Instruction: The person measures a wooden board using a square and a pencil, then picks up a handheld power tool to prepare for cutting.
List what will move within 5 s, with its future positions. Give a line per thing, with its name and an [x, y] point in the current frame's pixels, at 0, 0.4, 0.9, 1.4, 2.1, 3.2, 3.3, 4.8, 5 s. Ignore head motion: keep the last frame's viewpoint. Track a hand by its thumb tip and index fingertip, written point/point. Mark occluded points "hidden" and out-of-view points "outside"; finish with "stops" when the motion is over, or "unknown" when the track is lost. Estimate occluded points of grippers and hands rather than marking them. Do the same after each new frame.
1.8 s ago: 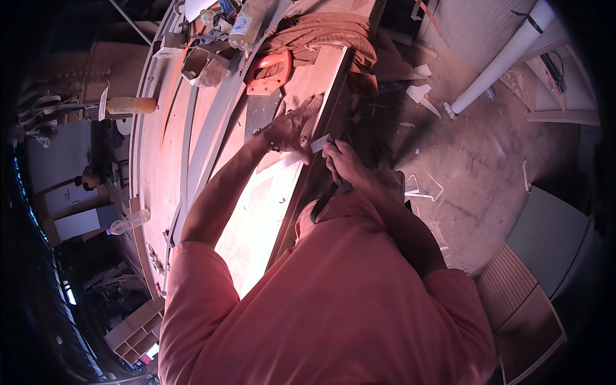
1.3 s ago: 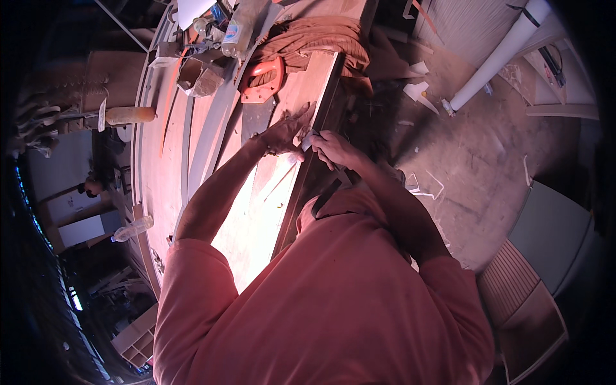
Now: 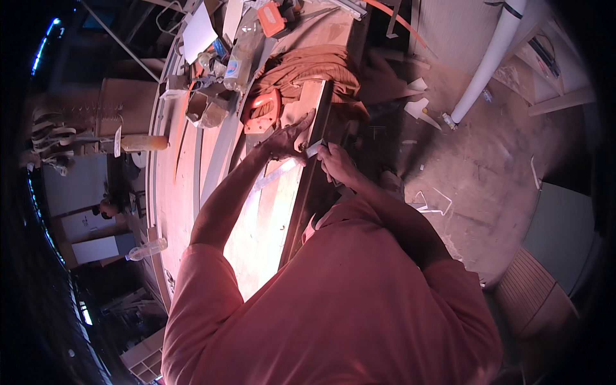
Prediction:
metal try square: [289, 166] [292, 168] [291, 164] [293, 159] [299, 150] [305, 138] [305, 139] [306, 121] [305, 118]
left hand: [304, 168]/[312, 112] [305, 167]/[315, 112] [307, 162]/[315, 109] [308, 163]/[316, 111] [310, 150]/[321, 99] [318, 133]/[319, 98] [319, 132]/[319, 98] [317, 117]/[324, 89] [316, 117]/[321, 89]
right hand: [318, 144]/[319, 156] [312, 140]/[317, 154] [321, 143]/[323, 154] [314, 136]/[316, 149] [322, 124]/[326, 137] [325, 109]/[332, 122] [325, 109]/[332, 121] [322, 93]/[330, 106] [325, 92]/[329, 106]

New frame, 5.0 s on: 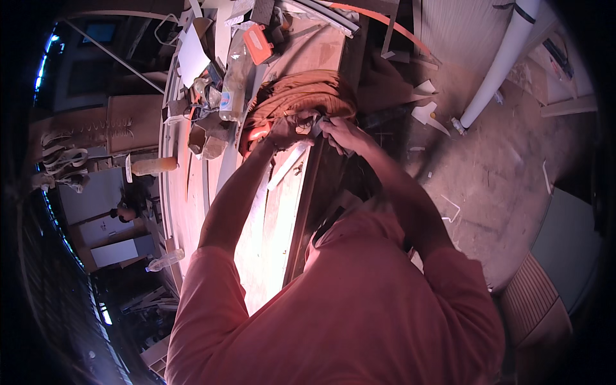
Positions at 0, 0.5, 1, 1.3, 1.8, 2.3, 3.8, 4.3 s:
metal try square: [299, 150] [302, 149] [396, 163] [458, 174] [352, 186] [283, 250] [279, 255] [280, 263]
left hand: [312, 146]/[317, 115] [315, 143]/[319, 114] [312, 120]/[312, 114] [384, 206]/[375, 206] [359, 300]/[344, 292] [289, 294]/[275, 291] [290, 285]/[284, 282] [291, 285]/[284, 283]
right hand: [319, 122]/[324, 135] [315, 117]/[325, 130] [438, 151]/[433, 160] [475, 162]/[470, 170] [359, 200]/[358, 179] [307, 268]/[299, 258] [302, 279]/[295, 273] [304, 286]/[299, 280]

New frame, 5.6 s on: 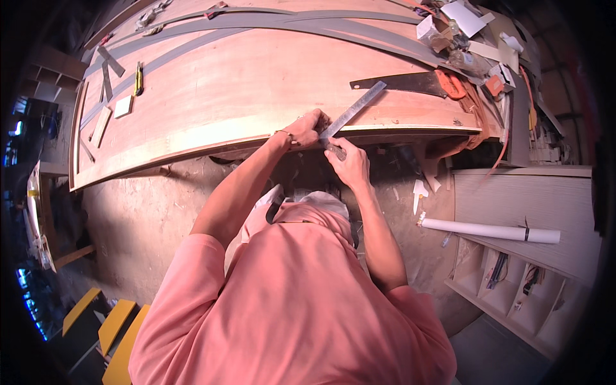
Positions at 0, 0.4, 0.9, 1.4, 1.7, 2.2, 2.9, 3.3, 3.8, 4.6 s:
metal try square: [348, 115] [347, 129] [333, 124] [331, 121] [331, 121] [325, 119] [307, 128] [294, 118] [284, 120] [278, 124]
left hand: [321, 140]/[325, 121] [264, 144]/[261, 136] [261, 142]/[263, 135] [260, 143]/[262, 137] [260, 142]/[263, 135] [263, 143]/[263, 135] [259, 144]/[266, 135] [265, 146]/[265, 135] [261, 123]/[259, 125] [218, 154]/[220, 139]
right hand: [328, 152]/[332, 141] [326, 160]/[331, 147] [315, 157]/[321, 145] [316, 154]/[321, 144] [316, 155]/[321, 144] [309, 155]/[314, 143] [288, 164]/[293, 153] [277, 155]/[282, 144] [261, 160]/[265, 149] [259, 163]/[263, 150]

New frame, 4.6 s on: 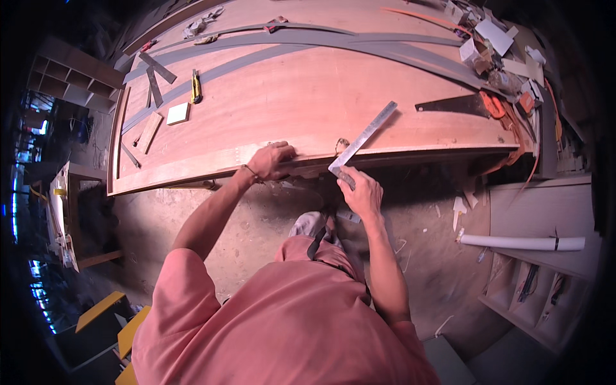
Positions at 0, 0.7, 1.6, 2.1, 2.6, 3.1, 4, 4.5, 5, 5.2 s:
metal try square: [359, 141] [349, 139] [327, 144] [319, 142] [310, 148] [293, 144] [287, 158] [285, 157] [279, 150] [271, 148]
left hand: [292, 168]/[294, 153] [291, 163]/[288, 154] [290, 164]/[292, 155] [292, 153]/[293, 153] [290, 147]/[289, 152] [282, 140]/[282, 142] [236, 173]/[240, 166] stops
right hand: [340, 179]/[344, 166] [331, 177]/[337, 166] [308, 180]/[313, 171] [299, 178]/[306, 169] [289, 182]/[296, 172] [277, 181]/[283, 172] [271, 194]/[277, 184] [271, 194]/[278, 183] [264, 185]/[271, 175] [258, 184]/[264, 174]

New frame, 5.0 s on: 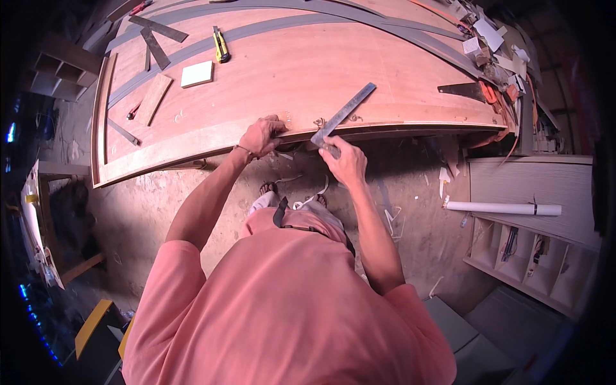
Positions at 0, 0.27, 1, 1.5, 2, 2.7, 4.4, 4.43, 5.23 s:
metal try square: [339, 116] [331, 114] [321, 121] [309, 128] [295, 117] [285, 122] [250, 127] [247, 127] [228, 128]
left hand: [278, 142]/[284, 133] [279, 141]/[285, 133] [285, 138]/[288, 132] [281, 122]/[284, 130] [281, 116]/[283, 120] [225, 152]/[234, 142] [231, 162]/[229, 138] [231, 161]/[229, 138] [216, 112]/[236, 114]
right hand: [322, 152]/[328, 142] [315, 151]/[320, 141] [303, 157]/[307, 146] [290, 163]/[295, 153] [277, 160]/[283, 150] [267, 164]/[273, 154] [231, 166]/[238, 155] [232, 167]/[238, 156] [212, 170]/[218, 159]

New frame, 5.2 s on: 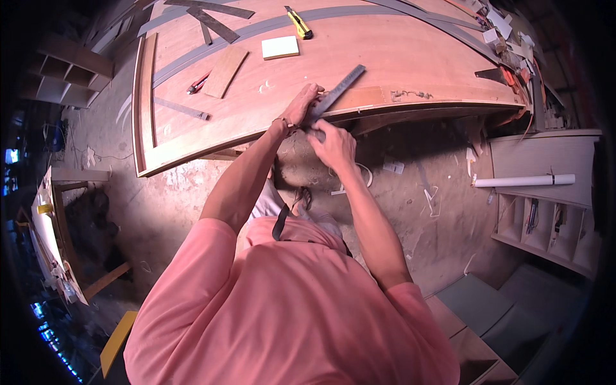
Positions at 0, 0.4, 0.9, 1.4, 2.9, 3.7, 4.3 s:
metal try square: [330, 99] [327, 104] [321, 116] [302, 114] [298, 118] [274, 115] [272, 117]
left hand: [311, 84]/[322, 90] [262, 137]/[263, 125] [257, 143]/[260, 133] [260, 142]/[261, 134] [264, 150]/[260, 134] [250, 119]/[257, 122] [246, 115]/[258, 120]
right hand: [312, 141]/[317, 131] [312, 145]/[316, 134] [304, 154]/[309, 142] [289, 154]/[293, 143] [279, 158]/[284, 147] [264, 155]/[268, 145] [261, 160]/[266, 149]

